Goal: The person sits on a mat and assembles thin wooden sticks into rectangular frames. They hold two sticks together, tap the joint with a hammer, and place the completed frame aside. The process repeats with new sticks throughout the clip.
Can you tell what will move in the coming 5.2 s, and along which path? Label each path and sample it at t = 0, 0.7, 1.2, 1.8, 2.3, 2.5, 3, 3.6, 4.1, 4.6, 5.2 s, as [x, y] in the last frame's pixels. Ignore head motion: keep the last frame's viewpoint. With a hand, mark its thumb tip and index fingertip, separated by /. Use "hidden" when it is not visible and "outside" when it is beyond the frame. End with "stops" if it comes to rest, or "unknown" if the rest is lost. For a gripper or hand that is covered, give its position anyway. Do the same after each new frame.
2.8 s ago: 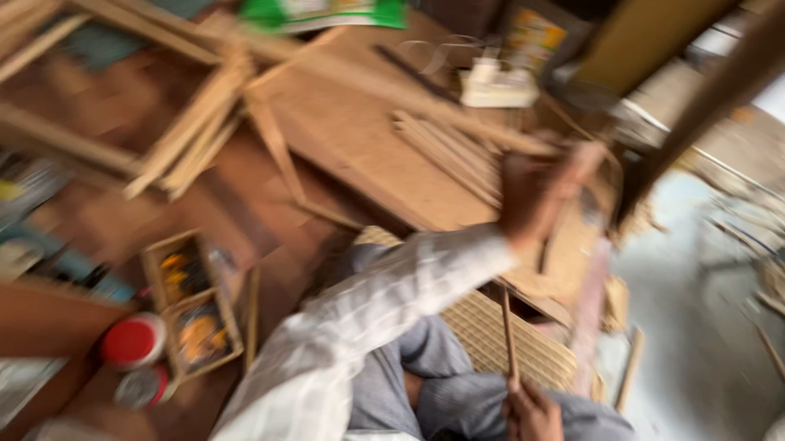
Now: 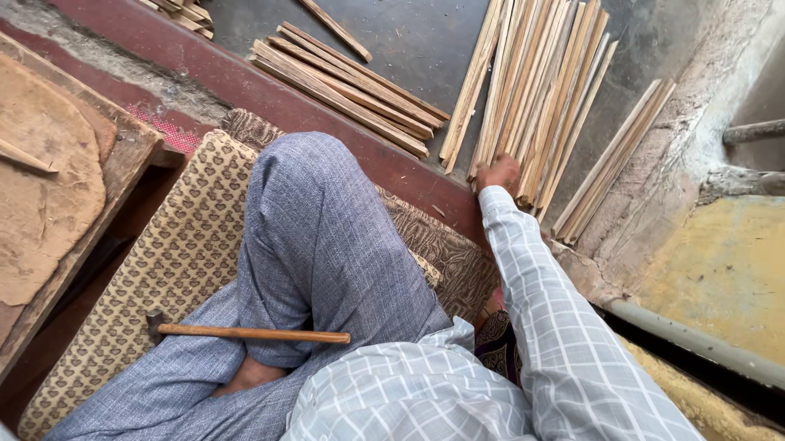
thin wooden stick: hidden hidden hidden [148, 166] outside outside hidden hidden outside outside outside
right hand: [477, 166]/[491, 161] [494, 192]/[508, 192] [508, 147]/[514, 143] [272, 72]/[223, 54] outside outside outside outside outside outside outside

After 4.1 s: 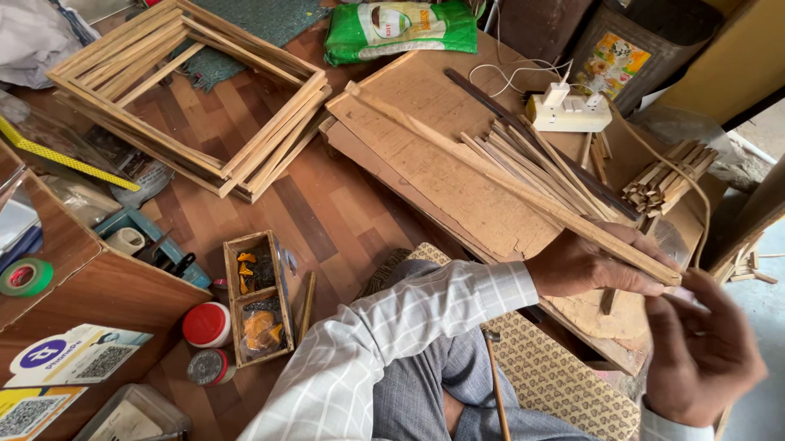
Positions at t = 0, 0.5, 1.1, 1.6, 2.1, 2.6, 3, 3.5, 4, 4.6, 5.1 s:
hammer with wooden handle: [497, 382] [497, 382] [497, 382] [497, 382] [497, 382] [497, 382] [497, 382] [576, 389] outside outside [779, 318]
thin wooden stick: [513, 184] [511, 215] [552, 243] [515, 156] [460, 168] [471, 166] [482, 159] [478, 136] [462, 146] [456, 154] [448, 154]
thin wooden stick: [611, 298] [608, 302] [593, 290] [582, 293] [560, 291] [541, 288] [554, 288] [562, 273] [585, 268] [595, 264] hidden
left hand: [650, 291]/[663, 276] [633, 301]/[648, 265] [488, 303]/[491, 301] [597, 221]/[584, 202] [631, 283]/[645, 263] [625, 281]/[639, 265] [629, 282]/[636, 270] [638, 255]/[644, 243] [655, 254]/[658, 243] [657, 249]/[657, 239] [653, 245]/[650, 234]
right hand: [657, 299]/[676, 286] [694, 298]/[695, 282] [704, 293]/[713, 275] [684, 304]/[711, 289] [631, 293]/[677, 272] [594, 285]/[605, 275] [581, 314]/[590, 296] [552, 440]/[559, 424] outside outside outside

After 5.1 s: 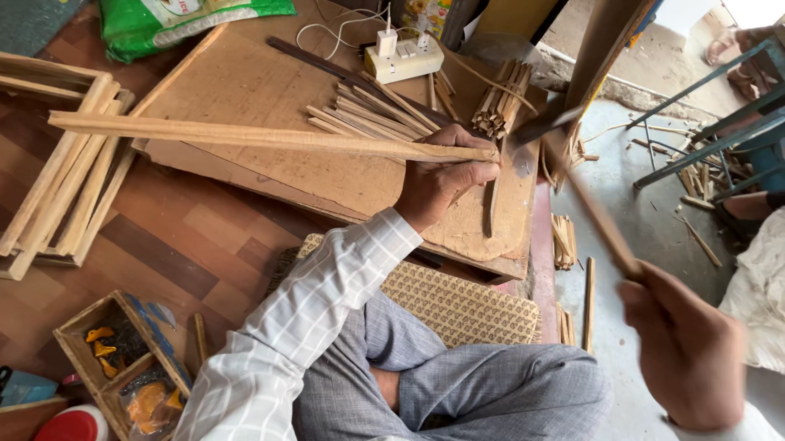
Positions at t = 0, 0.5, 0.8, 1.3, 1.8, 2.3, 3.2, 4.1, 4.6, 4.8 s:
hammer with wooden handle: [589, 202] [548, 203] [561, 204] [438, 369] [448, 375] stops
thin wooden stick: [272, 137] [262, 139] [261, 137] [259, 98] [248, 58] hidden hidden hidden hidden hidden
thin wooden stick: hidden hidden hidden [459, 190] [516, 183] [568, 143] [587, 157] stops
thin wooden stick: hidden hidden hidden hidden hidden [393, 149] [380, 222] [380, 196] [318, 201] [309, 202]
thin wooden stick: hidden hidden hidden hidden hidden hidden outside [704, 408] [555, 297] [582, 276]
left hand: [490, 170]/[486, 160] [487, 170]/[484, 160] [484, 171]/[481, 158] [465, 122]/[476, 115] [450, 88]/[452, 108] [463, 174]/[455, 159] [383, 230]/[382, 230] [465, 284]/[472, 275] [471, 268]/[468, 254] [474, 253]/[475, 241]
right hand: [618, 285]/[628, 258] [594, 294]/[595, 271] [601, 293]/[596, 272] [435, 359]/[456, 338] [465, 302]/[473, 291] [501, 232]/[515, 222] outside outside [661, 313]/[662, 304] [647, 293]/[664, 278]

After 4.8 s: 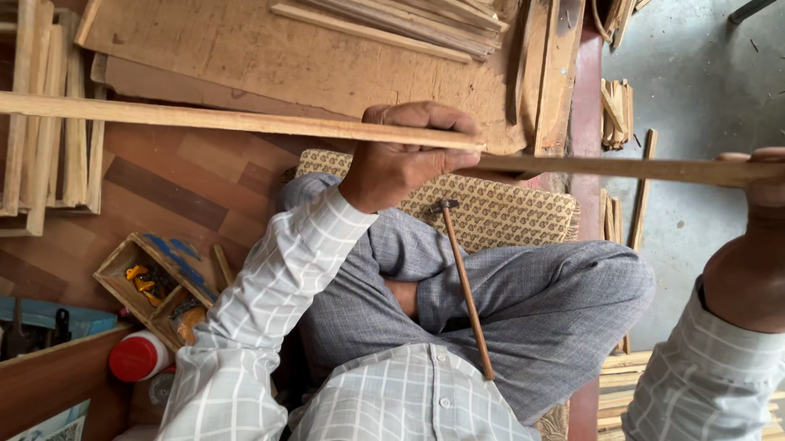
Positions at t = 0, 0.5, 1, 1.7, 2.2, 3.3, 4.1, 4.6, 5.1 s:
hammer with wooden handle: [466, 288] [466, 288] [466, 288] [466, 288] [466, 288] outside [753, 85] [488, 245] [456, 286]
thin wooden stick: [546, 76] [546, 76] [546, 76] [546, 76] [546, 76] [546, 76] [546, 76] [546, 76] [558, 18]
thin wooden stick: [239, 123] [242, 80] [234, 59] [225, 60] [210, 79] [202, 45] [200, 41] outside outside
thin wooden stick: [626, 169] [575, 115] [520, 128] [448, 146] [443, 133] [438, 129] [444, 129] [458, 95] [426, 114]
left hand: [470, 158]/[472, 141] [548, 128]/[564, 95] [522, 111]/[531, 89] [497, 100]/[508, 75] [503, 64]/[487, 54] [507, 42]/[504, 30] [506, 52]/[508, 37] [500, 23]/[515, 19] [406, 17]/[417, 25]
right hand: [722, 185]/[755, 162] [536, 130]/[547, 98] [489, 118]/[499, 103] [473, 115]/[482, 87] [451, 222]/[470, 197] outside [731, 191]/[731, 143] [504, 276]/[488, 276] [528, 143]/[556, 135]

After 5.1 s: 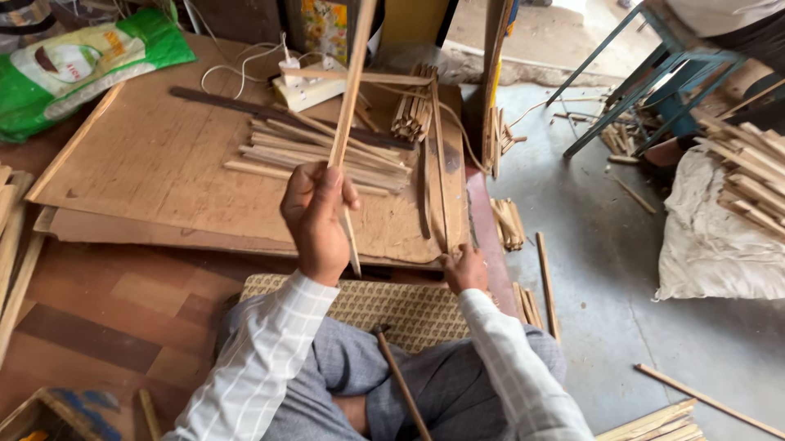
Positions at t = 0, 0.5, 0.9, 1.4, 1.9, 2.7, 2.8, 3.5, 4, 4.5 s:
thin wooden stick: [358, 76] [351, 75] [310, 83] [219, 265] [204, 295] [207, 295] [210, 295] [219, 290] [215, 291] [213, 292]
thin wooden stick: [440, 165] [456, 143] [497, 152] [366, 274] [331, 276] [340, 258] [353, 255] [376, 261] [373, 261] [367, 250]
thin wooden stick: [353, 80] [418, 89] [407, 108] [288, 172] [231, 182] [198, 196] [200, 197] [182, 185] [192, 193] [199, 178]
thin wooden stick: [350, 233] [340, 231] [255, 223] [145, 242] [116, 245] [72, 263] [77, 263] [56, 245] [79, 246] [98, 229]
left hand: [329, 174]/[337, 178] [310, 167]/[326, 155] [212, 144]/[217, 132] [53, 163]/[77, 158] [41, 175]/[55, 174] [402, 191]/[408, 173] [408, 193]/[412, 173] [396, 203]/[400, 186] [395, 204]/[400, 194] [404, 201]/[399, 192]
right hand: [441, 251]/[460, 243] [495, 197]/[493, 187] [600, 147]/[604, 131] [494, 196]/[482, 179] [435, 212]/[432, 182] [423, 202]/[421, 174] [423, 202]/[423, 171] [392, 217]/[394, 216] [385, 216]/[387, 215] [397, 413]/[406, 373]

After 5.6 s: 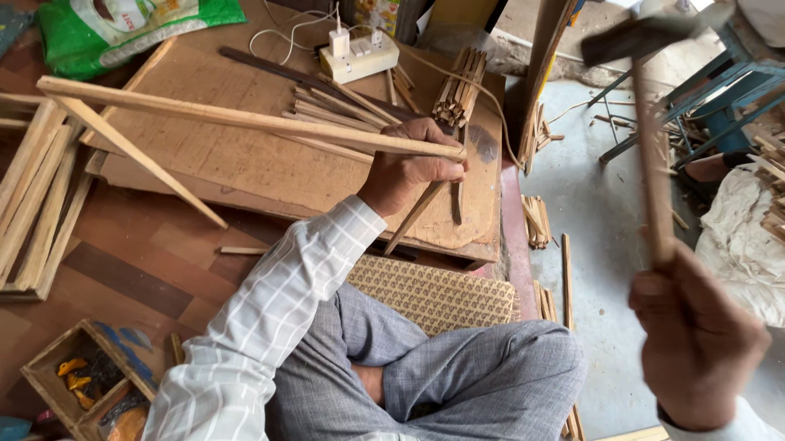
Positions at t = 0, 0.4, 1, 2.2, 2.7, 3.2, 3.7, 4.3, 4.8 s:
hammer with wooden handle: [650, 153] [519, 198] [538, 195] [426, 350] stops
thin wooden stick: [248, 251] [247, 247] [245, 243] [394, 237] [522, 275] [533, 235] [377, 92] [244, 109] [209, 137]
thin wooden stick: [415, 217] [413, 212] [411, 210] [441, 106] [471, 101] [383, 44] [184, 53] [121, 144] [98, 189]
thin wooden stick: [251, 120] [244, 120] [242, 122] hidden hidden hidden [265, 204] [245, 223] [234, 242]
thin wooden stick: [141, 159] [134, 160] [124, 165] [169, 117] [321, 215] [312, 229] [429, 241] [406, 213] [383, 215]
left hand: [454, 169]/[450, 159] [455, 169]/[449, 162] [456, 166]/[450, 159] outside unknown
right hand: [631, 275]/[628, 245] [599, 284]/[592, 262] [582, 278]/[588, 245] [412, 324]/[429, 297] [413, 279]/[417, 260] [435, 288]/[430, 278] [530, 243]/[531, 229] [442, 176]/[448, 152] [410, 184]/[440, 134]

